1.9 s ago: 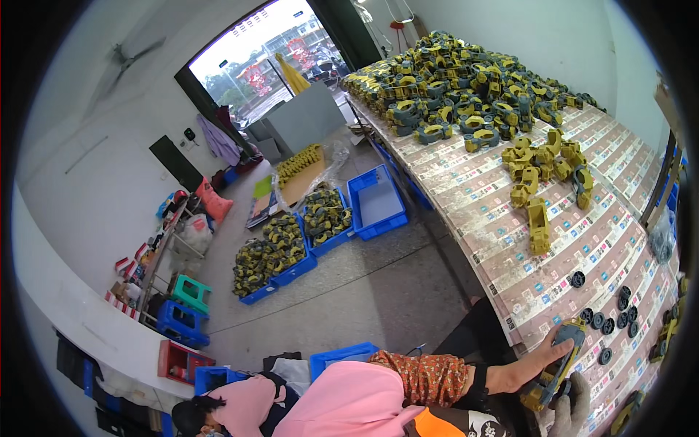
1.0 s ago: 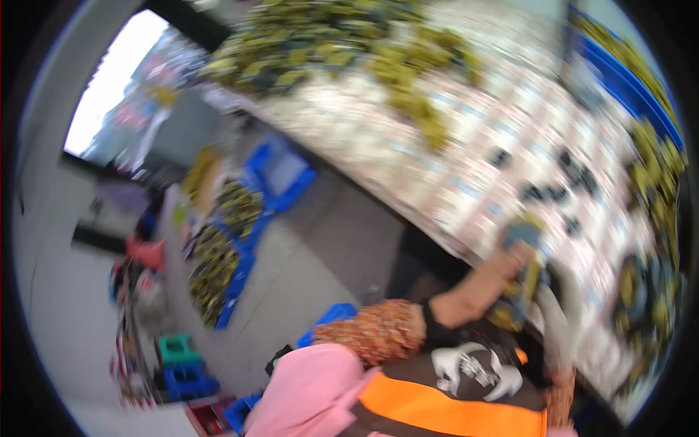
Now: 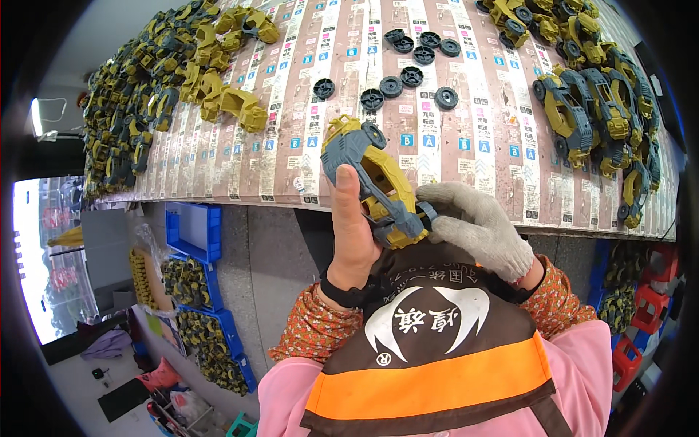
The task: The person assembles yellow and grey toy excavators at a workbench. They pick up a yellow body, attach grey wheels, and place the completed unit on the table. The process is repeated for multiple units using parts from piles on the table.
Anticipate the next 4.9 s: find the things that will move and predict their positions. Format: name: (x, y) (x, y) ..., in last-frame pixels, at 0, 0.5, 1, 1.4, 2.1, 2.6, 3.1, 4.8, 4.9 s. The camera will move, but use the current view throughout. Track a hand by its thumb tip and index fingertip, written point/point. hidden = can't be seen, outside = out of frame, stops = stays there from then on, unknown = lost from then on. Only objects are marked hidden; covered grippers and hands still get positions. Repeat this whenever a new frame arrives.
yellow and grey toy car: (374, 184) (372, 181) (360, 176) (374, 191) (502, 130) (666, 212) (662, 187) hidden hidden
yellow and grey toy car: (259, 26) (259, 26) (259, 26) (259, 26) (259, 26) (259, 26) (259, 26) (321, 22) (349, 20)
dark grey toy wheel: (426, 213) (428, 202) (420, 200) hidden hidden hidden hidden hidden hidden
left hand: (341, 168)/(382, 160) (333, 178)/(375, 159) (363, 194)/(320, 143) (408, 233)/(308, 152) (497, 169)/(438, 75) (389, 155)/(386, 131) (334, 131)/(335, 114) (319, 58)/(318, 50) (320, 53)/(323, 43)
right hand: (436, 224)/(421, 195) (439, 208)/(423, 195) (438, 225)/(426, 195) (433, 233)/(419, 200) (515, 197)/(552, 166) (661, 223)/(666, 235) (656, 211)/(657, 215) (514, 197)/(509, 175) (516, 197)/(510, 176)

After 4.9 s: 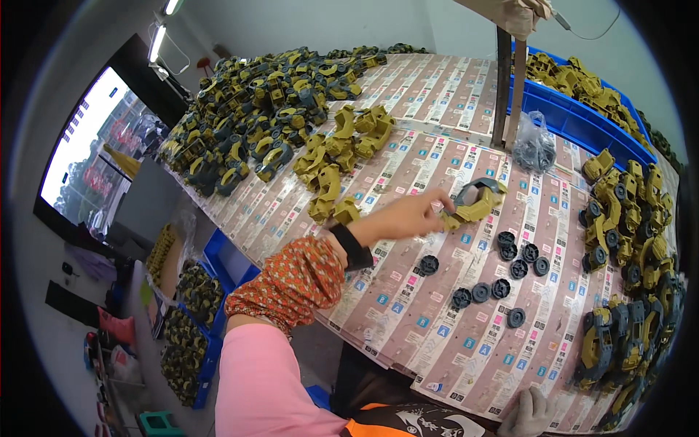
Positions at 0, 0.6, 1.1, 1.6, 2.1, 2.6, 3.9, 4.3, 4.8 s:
yellow and grey toy car: hidden hidden hidden (363, 155) (450, 287) (453, 327) (491, 347) (498, 346) (481, 352)
yellow toy body shell: hidden (379, 131) (379, 131) (398, 134) (426, 154) stops
left hand: (437, 222)/(442, 210) (354, 158)/(330, 150) (374, 155)/(345, 143) (382, 184)/(384, 161) (434, 332)/(459, 321) (463, 368)/(483, 346) (494, 365)/(501, 311) (497, 370)/(506, 319) (488, 366)/(498, 311)

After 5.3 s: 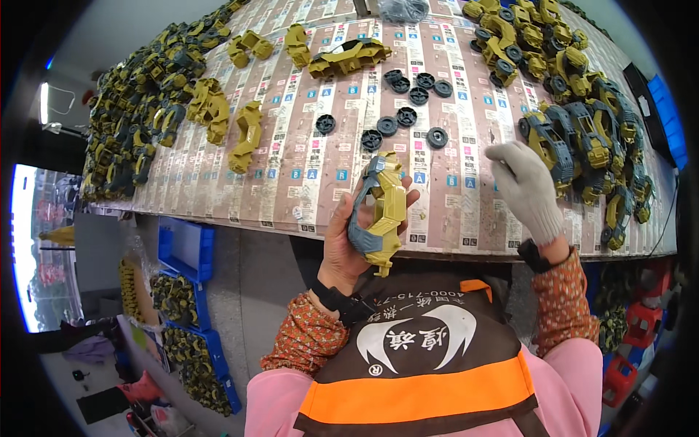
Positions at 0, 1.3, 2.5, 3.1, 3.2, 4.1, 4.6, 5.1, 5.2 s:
yellow and grey toy car: (378, 213) (407, 227) (422, 214) (411, 208) (391, 203) (356, 214) (365, 213) stops
dark grey toy wheel: (437, 138) (429, 182) hidden (407, 164) (388, 156) (348, 170) (356, 167) (364, 166) (370, 167)
dark grey toy wheel: (387, 126) (387, 126) (387, 126) (387, 126) (387, 126) (397, 188) (403, 230) (408, 227) (410, 228)
left hand: (342, 191)/(389, 173) (411, 228)/(384, 175) (432, 239)/(414, 176) (404, 197)/(375, 162) (381, 193)/(369, 164) (331, 202)/(357, 178) (343, 200)/(357, 178) (362, 201)/(343, 178) (371, 203)/(345, 178)
right hand: (499, 166)/(494, 154) (436, 194)/(431, 166) (439, 230)/(442, 192) (459, 206)/(445, 186) (456, 208)/(445, 193) (394, 139)/(384, 127) (413, 241)/(405, 210) (415, 242)/(409, 212) (417, 243)/(415, 215)

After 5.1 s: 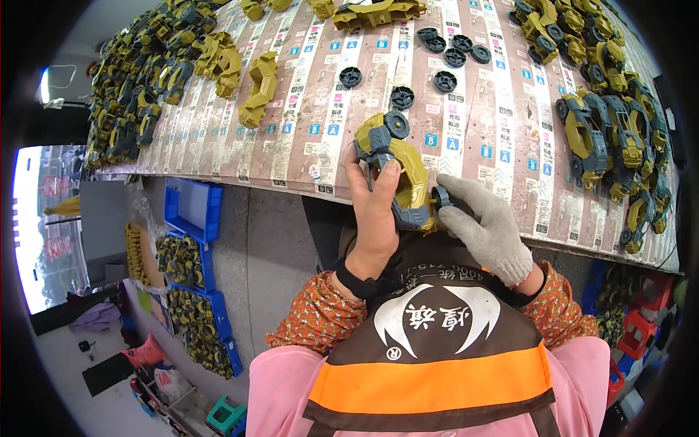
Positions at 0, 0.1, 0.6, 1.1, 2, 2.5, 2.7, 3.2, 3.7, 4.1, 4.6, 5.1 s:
yellow and grey toy car: (396, 175) (398, 174) (395, 168) (411, 147) (453, 195) (424, 155) (389, 158) (386, 167) (395, 173) (413, 177) (418, 180) (420, 184)
dark grey toy wheel: (444, 81) (444, 81) (444, 81) (444, 81) (444, 81) (444, 81) (444, 81) (444, 83) (438, 127) (437, 136) (439, 138) hidden
left hand: (393, 163)/(371, 137) (402, 166)/(373, 137) (413, 169)/(369, 136) (431, 156)/(379, 129) (436, 229)/(449, 175) (380, 160)/(376, 127) (341, 143)/(375, 127) (331, 149)/(378, 137) (375, 158)/(398, 137) (409, 168)/(410, 142) (423, 169)/(402, 133) (438, 184)/(395, 133)
right hand: (446, 214)/(441, 180) (447, 216)/(446, 184) (450, 225)/(448, 177) (454, 224)/(444, 175) (456, 213)/(431, 144) (457, 180)/(463, 135) (445, 168)/(441, 137) (452, 84)/(446, 73) (446, 138)/(435, 119) (443, 149)/(440, 127) (446, 155)/(444, 128) (447, 183)/(445, 142)

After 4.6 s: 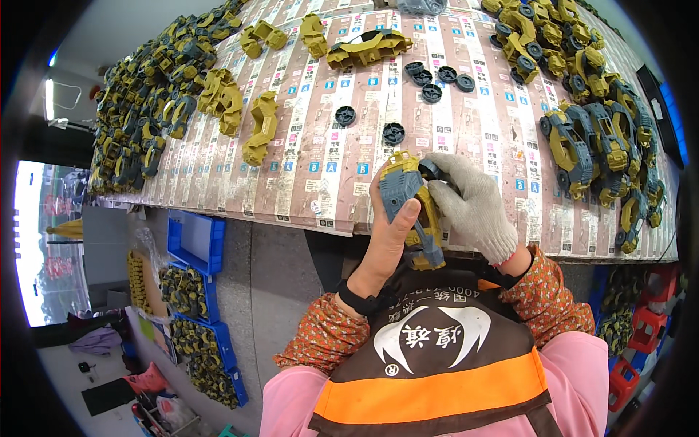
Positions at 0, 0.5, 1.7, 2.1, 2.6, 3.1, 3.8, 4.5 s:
yellow and grey toy car: (412, 210) (414, 214) (390, 204) (389, 206) (393, 205) (392, 204) (397, 186) (493, 161)
dark grey toy wheel: (429, 169) hidden (393, 164) (389, 165) (392, 165) (392, 164) hidden hidden
dark grey toy wheel: (393, 133) (393, 133) (399, 134) (441, 197) (437, 222) (434, 226) hidden hidden
left hand: (414, 199)/(395, 166) (429, 213)/(388, 167) (350, 190)/(399, 185) (352, 193)/(402, 188) (370, 194)/(382, 178) (373, 191)/(377, 173) (393, 177)/(352, 152) (414, 189)/(394, 148)
right hand: (436, 184)/(433, 159) (439, 211)/(435, 172) (402, 136)/(402, 123) (447, 204)/(442, 189) (446, 232)/(434, 206) (448, 250)/(435, 206) (443, 248)/(440, 195) (523, 180)/(496, 154)

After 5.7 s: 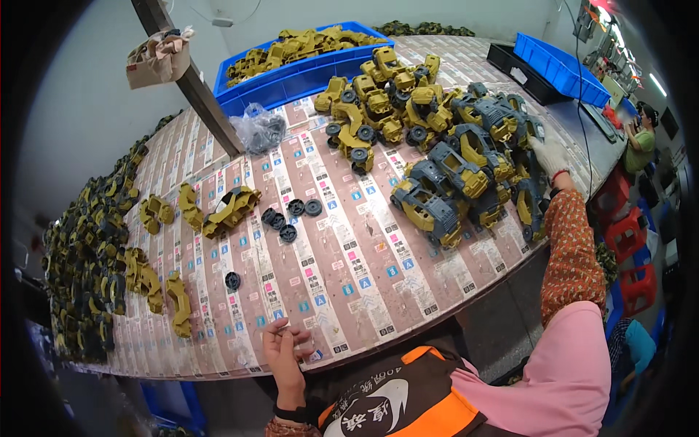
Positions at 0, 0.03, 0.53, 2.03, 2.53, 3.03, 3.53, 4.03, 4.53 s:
yellow and grey toy car: (230, 211) (230, 211) (230, 211) (235, 204) (269, 250) (316, 332) (303, 342) (323, 357) (321, 356)
dark grey toy wheel: (287, 233) (287, 233) (287, 233) (369, 303) (371, 298) (332, 302) (323, 316) (320, 309) (319, 317)
left hand: (287, 330)/(285, 320) (288, 330)/(286, 319) (298, 325)/(297, 314) (242, 218)/(228, 194) (269, 265)/(265, 234) (312, 336)/(329, 339) (287, 330)/(297, 307) (302, 339)/(317, 324) (312, 338)/(306, 323)
right hand: (532, 135)/(547, 124) (530, 137)/(543, 125) (449, 184)/(439, 152) (382, 309)/(368, 294) (378, 300)/(370, 289) (335, 304)/(333, 299) (330, 325)/(320, 312) (325, 315)/(317, 297) (332, 326)/(320, 305)

